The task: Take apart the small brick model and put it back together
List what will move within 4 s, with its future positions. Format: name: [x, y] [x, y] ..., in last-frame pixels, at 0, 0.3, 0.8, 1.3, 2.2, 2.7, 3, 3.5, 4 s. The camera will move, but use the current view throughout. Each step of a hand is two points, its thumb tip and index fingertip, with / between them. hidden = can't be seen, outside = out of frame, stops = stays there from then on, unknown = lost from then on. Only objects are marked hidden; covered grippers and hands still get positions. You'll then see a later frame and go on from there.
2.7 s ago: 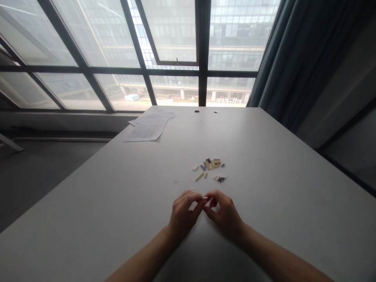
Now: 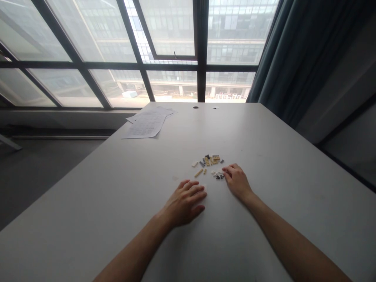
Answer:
smooth white tile: [223, 173] [223, 173] [201, 192] stops
left hand: [203, 207]/[208, 196] [202, 205]/[207, 196] [197, 195]/[200, 194] [197, 198]/[203, 195] [199, 196]/[200, 195] [198, 196]/[199, 198] [198, 197]/[200, 197] [201, 199]/[205, 196] [201, 197]/[199, 201]
right hand: [225, 172]/[222, 171] [226, 172]/[224, 173] [203, 194]/[202, 196] [203, 194]/[203, 194] [202, 196]/[204, 194] [207, 192]/[204, 192] [206, 191]/[206, 190] [207, 188]/[206, 188] [206, 193]/[202, 190]

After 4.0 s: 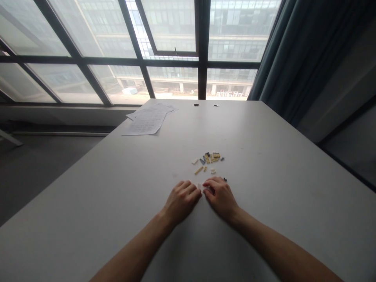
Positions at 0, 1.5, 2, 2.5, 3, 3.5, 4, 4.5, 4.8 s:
left hand: [201, 194]/[198, 197] [197, 191]/[200, 181] [196, 185]/[195, 176] [190, 181]/[191, 176] [190, 181]/[190, 178] [190, 181]/[191, 179] [204, 164]/[199, 161] [203, 160]/[201, 161] [204, 161]/[204, 158]
right hand: [206, 190]/[202, 187] [205, 190]/[203, 183] [222, 174]/[220, 172] [218, 179]/[214, 177] [222, 175]/[217, 171] [226, 172]/[222, 168] stops

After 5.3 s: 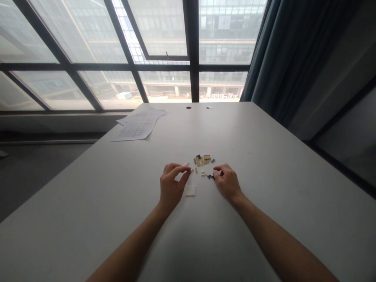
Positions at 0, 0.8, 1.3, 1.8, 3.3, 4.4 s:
gray studded plate: [191, 170] [188, 184] [185, 184] [177, 185] hidden [201, 196]
left hand: [189, 171]/[190, 170] [186, 187]/[186, 184] [184, 185]/[187, 183] [180, 184]/[184, 182] [210, 204]/[212, 200] [204, 198]/[202, 189]
right hand: [215, 172]/[213, 170] [216, 172]/[214, 170] [199, 164]/[198, 155] [195, 163]/[194, 159] [213, 183]/[212, 180] [205, 197]/[204, 185]

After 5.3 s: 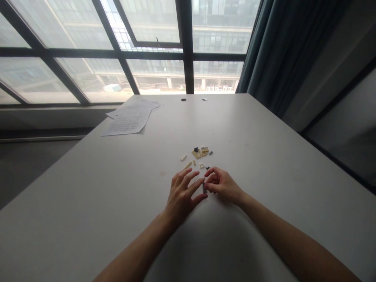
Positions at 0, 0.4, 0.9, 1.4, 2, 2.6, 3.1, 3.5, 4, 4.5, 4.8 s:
gray studded plate: [204, 188] [204, 186] [207, 183] stops
white studded plate: [183, 157] [183, 157] [183, 157] [183, 157] [183, 157] [183, 157] [184, 158] [189, 159] [205, 182] stops
left hand: [206, 194]/[204, 180] [205, 194]/[208, 192] [208, 200]/[210, 192] [209, 203]/[211, 189] [209, 203]/[212, 190] [197, 182]/[197, 176] [183, 158]/[182, 159] [188, 163]/[187, 161] [202, 185]/[206, 185] [200, 185]/[203, 185] [202, 189]/[205, 188]
right hand: [207, 185]/[207, 177] [214, 181]/[211, 180] [215, 186]/[209, 181] [213, 184]/[209, 178] [213, 185]/[210, 179] [213, 186]/[209, 177] [212, 182]/[210, 175] [214, 178]/[210, 175] [205, 182]/[204, 183] [208, 181]/[208, 180] [215, 175]/[212, 175]

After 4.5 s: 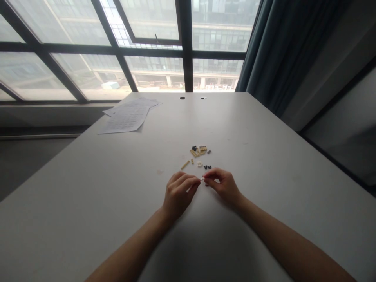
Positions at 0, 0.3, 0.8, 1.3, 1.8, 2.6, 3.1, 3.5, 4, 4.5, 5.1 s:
left hand: [198, 183]/[200, 184] [199, 188]/[203, 186] [202, 188]/[201, 185] [200, 185]/[202, 186] [206, 188]/[204, 186] [206, 189]/[209, 185] [206, 189]/[210, 182] [206, 189]/[210, 182] [206, 190]/[209, 183] [204, 187]/[207, 179] [185, 160]/[185, 159]
right hand: [205, 179]/[205, 179] [213, 174]/[210, 174] [210, 185]/[206, 176] [211, 184]/[207, 177] [212, 186]/[206, 176] [213, 184]/[209, 178] [212, 182]/[209, 176] [211, 182]/[209, 177] [211, 182]/[209, 177] [212, 179]/[209, 171] [218, 169]/[216, 165]

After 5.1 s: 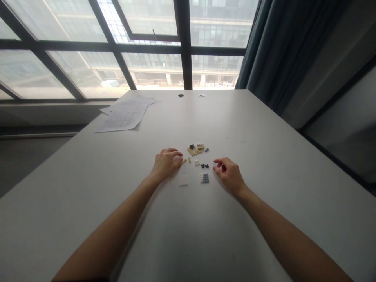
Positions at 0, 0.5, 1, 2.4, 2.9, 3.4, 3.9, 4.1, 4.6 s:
long tan brick: [183, 163] [181, 161] [165, 165] [163, 165] [163, 165] [165, 165] [171, 168] [194, 194] [189, 189]
white studded plate: [171, 180] [171, 180] [171, 180] [199, 177] stops
left hand: [182, 158]/[182, 157] [181, 160]/[180, 162] [165, 164]/[164, 164] [198, 182]/[199, 175] [199, 182]/[200, 172] [164, 167]/[163, 163] [170, 171]/[171, 172] [189, 196]/[191, 195] [185, 193]/[186, 195]
right hand: [215, 167]/[214, 163] [215, 167]/[213, 164] [208, 177]/[207, 168] [205, 182]/[203, 175] [205, 182]/[203, 173] [209, 172]/[207, 167] [210, 172]/[208, 168] [199, 190]/[197, 185] [193, 194]/[192, 201]

